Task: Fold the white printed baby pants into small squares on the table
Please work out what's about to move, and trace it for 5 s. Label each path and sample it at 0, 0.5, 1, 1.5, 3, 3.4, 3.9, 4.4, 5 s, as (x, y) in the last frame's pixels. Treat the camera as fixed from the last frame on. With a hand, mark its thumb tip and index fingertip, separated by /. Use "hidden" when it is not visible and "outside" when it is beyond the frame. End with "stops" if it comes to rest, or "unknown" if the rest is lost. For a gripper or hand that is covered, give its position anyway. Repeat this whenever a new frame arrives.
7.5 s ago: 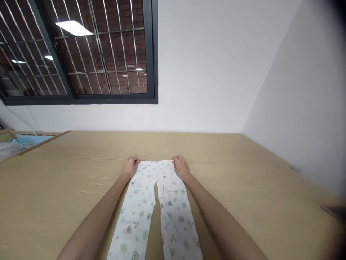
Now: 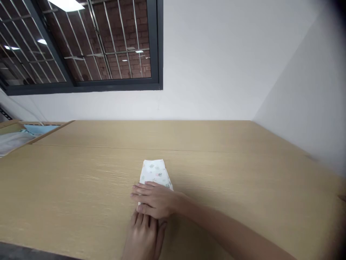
white printed baby pants: (155, 181) (155, 181) (155, 184) (155, 175) (154, 168) (154, 168) (154, 168) (155, 166) (162, 173)
left hand: (159, 222)/(155, 216) (157, 221)/(157, 205) (145, 206)/(151, 202) (144, 182)/(145, 185) (162, 175)/(153, 162) (157, 173)/(146, 161) (156, 174)/(152, 163) (147, 173)/(152, 166) (153, 170)/(151, 165)
right hand: (138, 211)/(129, 198) (148, 175)/(142, 164) (161, 180)/(157, 176) (165, 182)/(165, 184) (155, 172)/(151, 160) (160, 168)/(159, 157) (159, 176)/(157, 163) (166, 170)/(160, 161) (167, 156)/(171, 153)

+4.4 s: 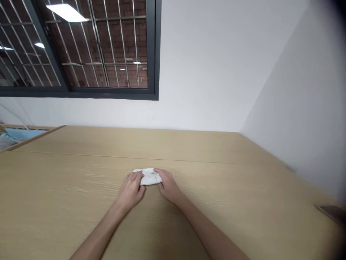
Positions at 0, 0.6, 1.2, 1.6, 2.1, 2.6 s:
white printed baby pants: (148, 177) (154, 184) stops
left hand: (140, 184)/(145, 176) (146, 181)/(144, 176) (156, 194)/(156, 189) (172, 216)/(168, 198) (168, 213)/(164, 190) (142, 179)/(139, 188)
right hand: (159, 181)/(154, 171) (161, 166)/(165, 163) (157, 170)/(153, 162) (145, 196)/(136, 191) (155, 172)/(152, 163) (159, 170)/(158, 163)

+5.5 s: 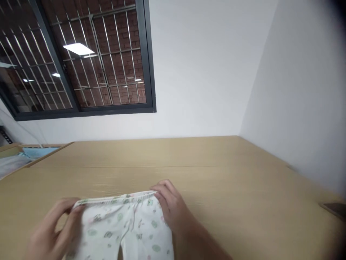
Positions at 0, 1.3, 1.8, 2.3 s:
white printed baby pants: (122, 231) (157, 201) (158, 192) (160, 186)
left hand: (80, 210)/(79, 207) (141, 169)/(141, 171) stops
right hand: (160, 192)/(150, 192) (174, 167)/(172, 167) (174, 164)/(173, 164) (175, 164)/(174, 166)

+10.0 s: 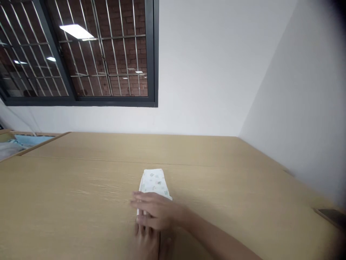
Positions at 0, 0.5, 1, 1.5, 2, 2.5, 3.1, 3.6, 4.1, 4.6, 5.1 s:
white printed baby pants: (154, 191) (154, 191) (154, 191) (154, 186) (153, 177) (153, 174) (154, 176) (153, 177) (152, 174) (157, 182) (158, 183)
left hand: (161, 235)/(158, 215) (160, 238)/(157, 212) (146, 219)/(153, 209) (143, 198)/(146, 200) (144, 178)/(141, 167) (152, 174)/(149, 163) (155, 183)/(145, 171) (153, 188)/(151, 174) (148, 181)/(151, 176) (149, 178)/(148, 172) (155, 187)/(154, 182)
right hand: (139, 220)/(130, 203) (145, 193)/(140, 182) (153, 177)/(149, 169) (165, 205)/(159, 195) (161, 172)/(162, 169) (158, 175)/(155, 165) (158, 178)/(161, 167) (161, 183)/(158, 170) (163, 179)/(156, 173) (159, 167)/(162, 160) (153, 168)/(150, 164)

